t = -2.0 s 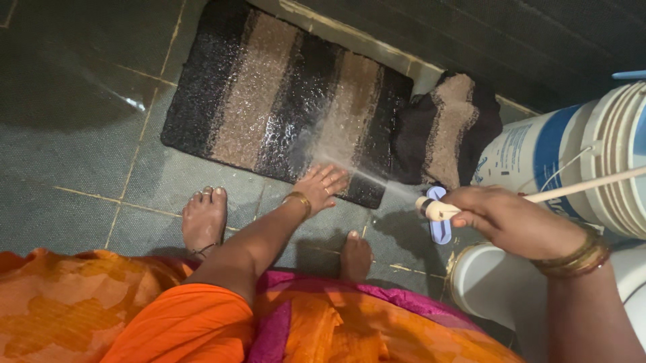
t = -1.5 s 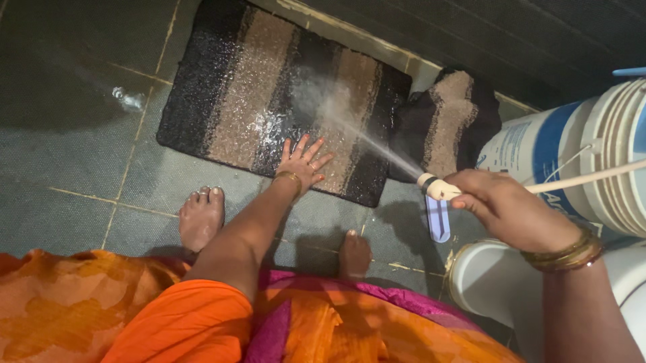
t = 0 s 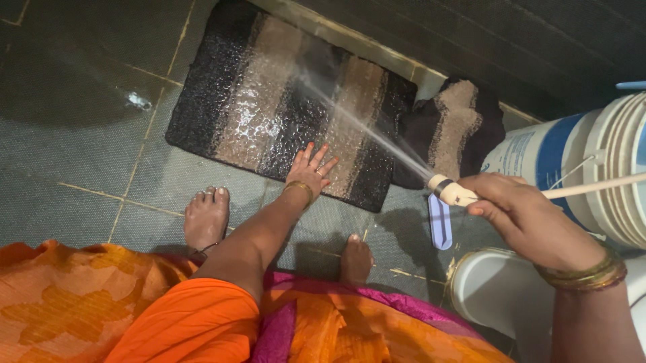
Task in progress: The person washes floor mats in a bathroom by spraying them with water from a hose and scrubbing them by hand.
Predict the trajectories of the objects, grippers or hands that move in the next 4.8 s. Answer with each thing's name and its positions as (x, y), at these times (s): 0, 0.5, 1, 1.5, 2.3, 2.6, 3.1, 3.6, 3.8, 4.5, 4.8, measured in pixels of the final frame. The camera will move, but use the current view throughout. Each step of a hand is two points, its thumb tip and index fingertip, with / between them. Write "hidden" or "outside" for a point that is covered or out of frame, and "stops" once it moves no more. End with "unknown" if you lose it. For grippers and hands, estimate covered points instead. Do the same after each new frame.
cream hose with spray nozzle: (455, 194) (444, 192) (448, 183) (441, 201) (447, 220) (459, 223) (474, 230) (472, 217) (466, 214) (465, 190) (465, 198)
right hand: (466, 208)/(456, 192) (451, 208)/(443, 196) (459, 191)/(459, 188) (456, 200)/(450, 199) (463, 231)/(447, 213) (475, 235)/(457, 216) (495, 236)/(472, 225) (491, 227)/(469, 212) (484, 225)/(465, 205) (473, 202)/(468, 192) (474, 207)/(469, 196)

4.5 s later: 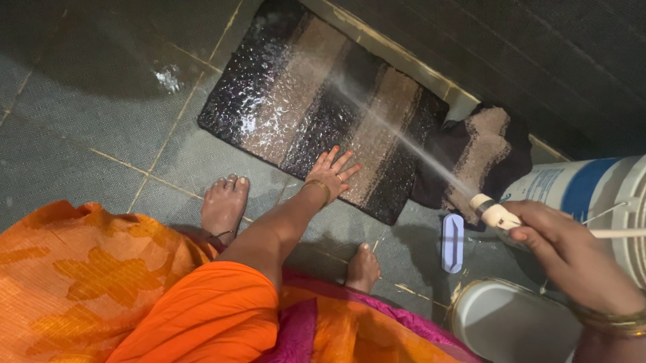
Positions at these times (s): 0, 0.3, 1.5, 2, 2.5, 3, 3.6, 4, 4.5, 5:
cream hose with spray nozzle: (497, 215) (497, 223) (504, 236) (525, 272) (519, 263) (478, 224) (477, 232) (492, 221) (478, 199) (468, 200)
right hand: (505, 228)/(498, 217) (506, 233)/(500, 221) (526, 247)/(509, 231) (554, 281)/(517, 260) (543, 276)/(511, 257) (492, 237)/(484, 218) (494, 247)/(481, 228) (503, 238)/(499, 219) (484, 207)/(485, 202) (474, 199)/(478, 198)

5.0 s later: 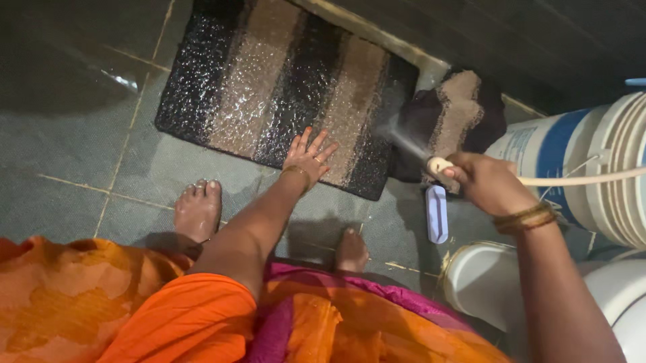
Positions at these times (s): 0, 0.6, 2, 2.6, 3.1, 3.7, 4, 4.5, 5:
cream hose with spray nozzle: (441, 167) (425, 200) (428, 181) (434, 178) (439, 171) (437, 170) (437, 168) (445, 162) (432, 184)
rectangular black and brown striped mat: (288, 92) (288, 92) (288, 92) (288, 92) (288, 92) (288, 92) (292, 89) (332, 105) (333, 103)
left hand: (328, 166)/(336, 143) (327, 165)/(336, 142) (327, 165)/(335, 142) (327, 165)/(335, 141) (326, 165)/(335, 141) (236, 93)/(215, 77) (190, 87)/(163, 82) (327, 147)/(330, 138) (335, 161)/(344, 149)
right hand: (446, 165)/(450, 164) (432, 203)/(428, 193) (439, 189)/(429, 176) (445, 190)/(434, 178) (452, 180)/(440, 168) (449, 176)/(439, 164) (448, 177)/(437, 163) (458, 173)/(452, 161) (444, 194)/(435, 183)

